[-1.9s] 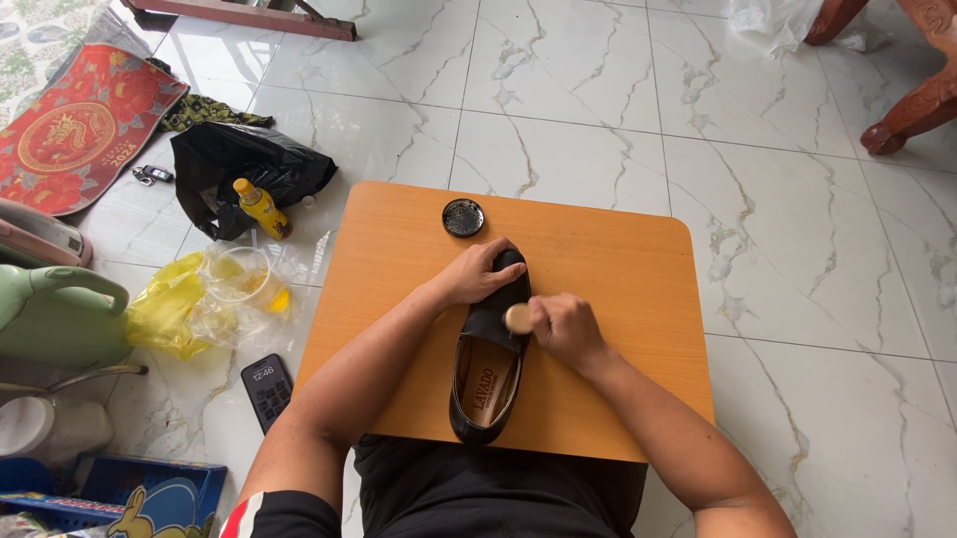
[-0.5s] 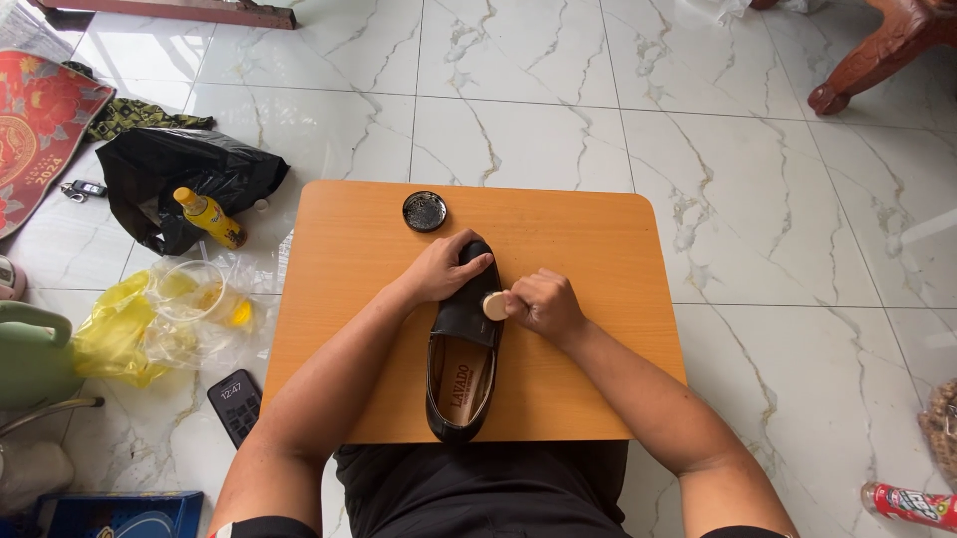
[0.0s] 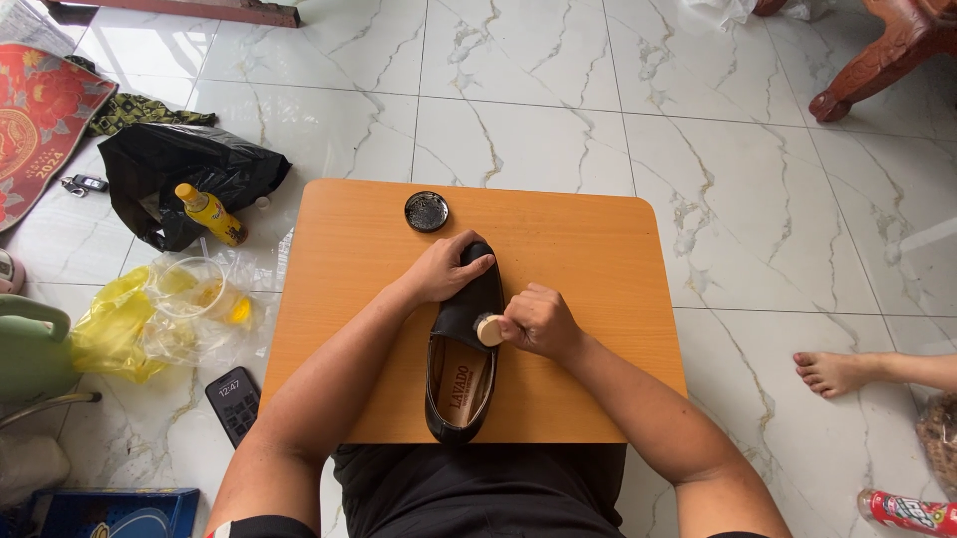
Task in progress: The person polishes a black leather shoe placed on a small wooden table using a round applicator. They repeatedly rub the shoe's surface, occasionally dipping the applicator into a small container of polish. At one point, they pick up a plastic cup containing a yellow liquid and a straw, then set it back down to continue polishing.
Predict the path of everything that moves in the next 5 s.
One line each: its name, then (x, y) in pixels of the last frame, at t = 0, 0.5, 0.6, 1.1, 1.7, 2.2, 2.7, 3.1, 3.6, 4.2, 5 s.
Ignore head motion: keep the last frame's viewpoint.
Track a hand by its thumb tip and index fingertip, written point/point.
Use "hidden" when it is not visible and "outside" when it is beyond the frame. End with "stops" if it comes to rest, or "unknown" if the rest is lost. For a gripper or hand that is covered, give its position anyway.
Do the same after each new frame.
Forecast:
round wooden polish applicator brush: (490, 330) (500, 317) (498, 315) (488, 340) (497, 324) (491, 336) (503, 279) (502, 303) (504, 279) (498, 297) (502, 275)
right hand: (497, 316)/(516, 323) (505, 306)/(524, 316) (503, 307)/(523, 317) (498, 326)/(514, 329) (503, 310)/(518, 322) (496, 306)/(514, 327) (514, 267)/(528, 293) (513, 284)/(530, 305) (513, 273)/(528, 294) (509, 285)/(522, 305) (514, 272)/(521, 284)

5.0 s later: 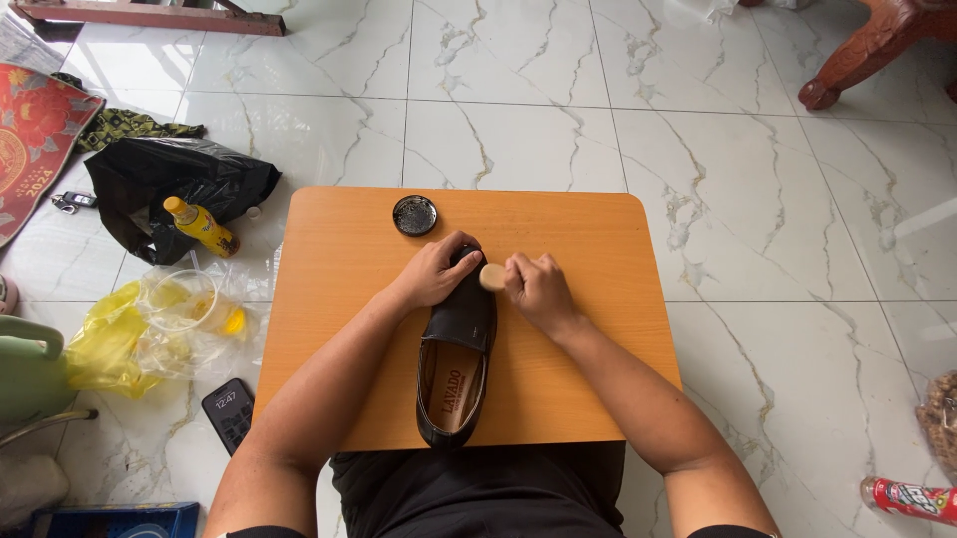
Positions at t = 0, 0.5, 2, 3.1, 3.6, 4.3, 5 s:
round wooden polish applicator brush: (493, 276) (484, 315) (496, 281) (501, 281) (483, 307) (488, 299) (477, 336)
right hand: (505, 273)/(512, 286) (496, 301)/(512, 315) (505, 273)/(519, 293) (511, 268)/(515, 282) (495, 283)/(502, 292) (500, 286)/(506, 300) (489, 305)/(495, 323)

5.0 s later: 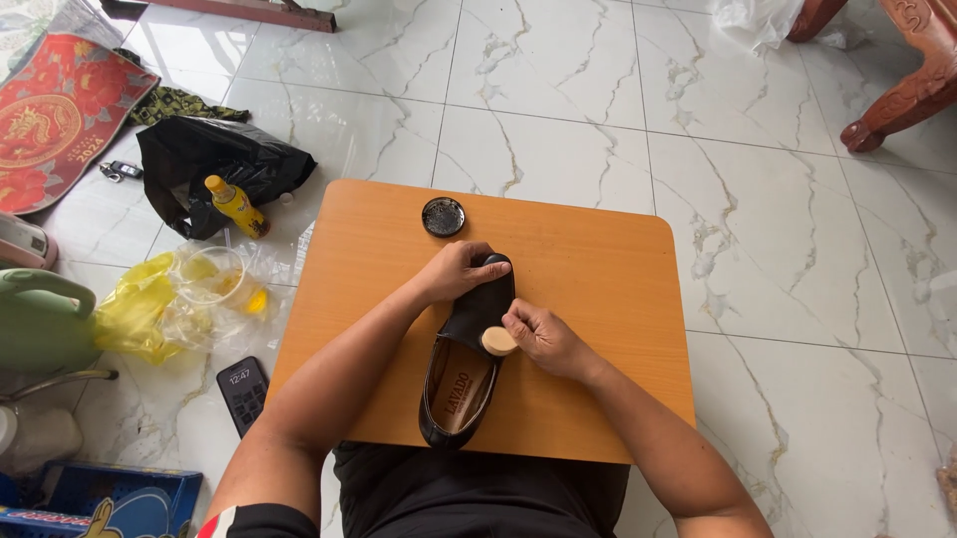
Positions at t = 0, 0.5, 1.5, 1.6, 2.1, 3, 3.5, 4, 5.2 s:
round wooden polish applicator brush: (498, 341) (516, 304) (510, 305) (499, 325) (515, 306) (511, 287) (512, 280) (519, 280) (523, 267)
left hand: (509, 269)/(496, 269) (510, 269)/(497, 268) (506, 265)/(490, 267) (507, 264)/(490, 268) (495, 287)/(495, 276) (498, 272)/(498, 257) stops
right hand: (514, 311)/(518, 330) (526, 292)/(528, 306) (520, 293)/(527, 302) (512, 307)/(518, 315) (522, 293)/(534, 299) (522, 270)/(525, 278) (522, 266)/(523, 277) (530, 264)/(533, 285) (539, 247)/(545, 276)

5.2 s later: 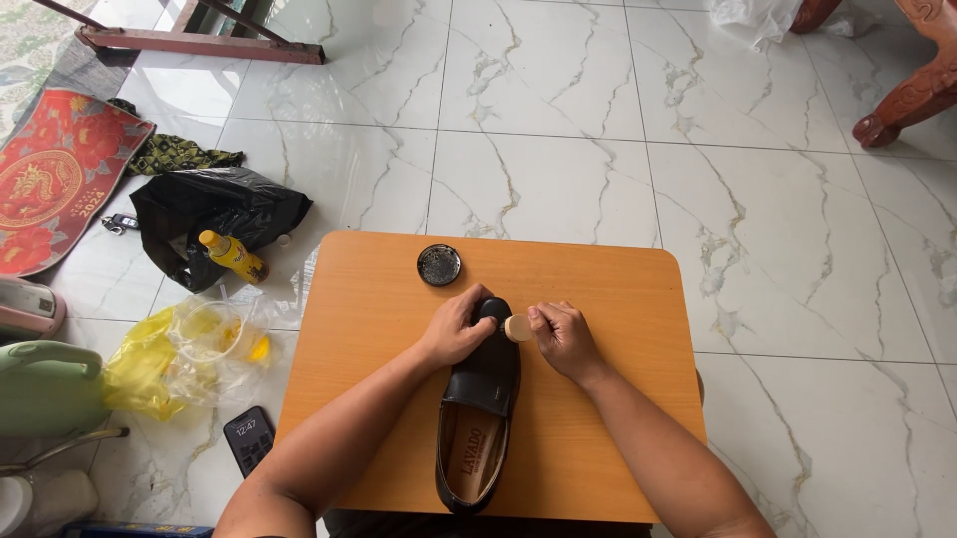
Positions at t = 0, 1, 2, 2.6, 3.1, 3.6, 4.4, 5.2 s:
round wooden polish applicator brush: (517, 327) (501, 351) (518, 324) (518, 332) (516, 334) (519, 334) (492, 389) (514, 346)
right hand: (532, 306)/(541, 334) (509, 330)/(527, 349) (530, 309)/(543, 336) (530, 314)/(541, 339) (525, 321)/(537, 344) (531, 315)/(540, 339) (501, 365)/(518, 380) (522, 339)/(543, 356)

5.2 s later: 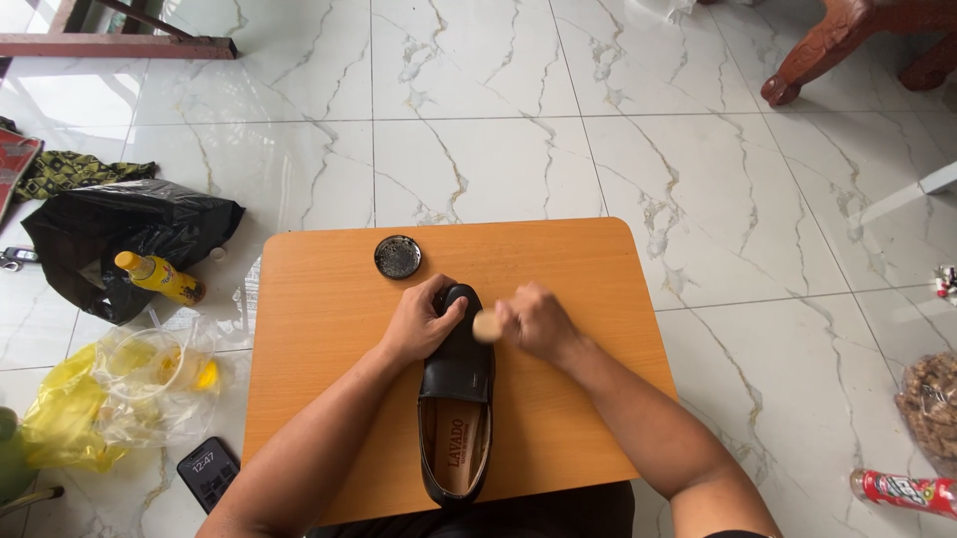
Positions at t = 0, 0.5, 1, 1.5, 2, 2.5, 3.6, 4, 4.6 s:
round wooden polish applicator brush: (487, 326) (478, 381) (480, 395) (486, 372) (494, 331) (488, 338) (481, 372) (477, 390) (489, 345)
right hand: (495, 317)/(516, 332) (486, 356)/(512, 369) (485, 365)/(510, 374) (490, 348)/(511, 355) (503, 318)/(522, 330) (497, 324)/(517, 336) (485, 346)/(509, 355) (482, 359)/(503, 367) (495, 329)/(515, 338)

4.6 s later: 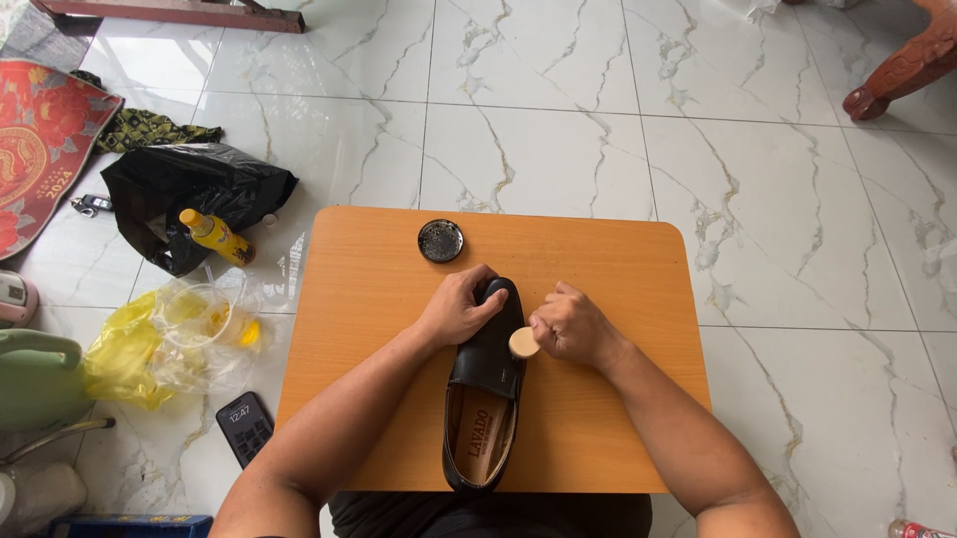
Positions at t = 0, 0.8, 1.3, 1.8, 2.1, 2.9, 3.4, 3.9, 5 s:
round wooden polish applicator brush: (523, 342) (522, 342) (523, 331) (515, 345) (521, 340) (521, 356) (526, 345) (524, 338) (495, 376)
right hand: (531, 327)/(549, 338) (532, 326)/(548, 339) (534, 317)/(547, 333) (524, 334)/(543, 344) (534, 326)/(550, 338) (530, 339)/(549, 347) (532, 331)/(552, 342) (534, 326)/(552, 338) (507, 351)/(526, 360)

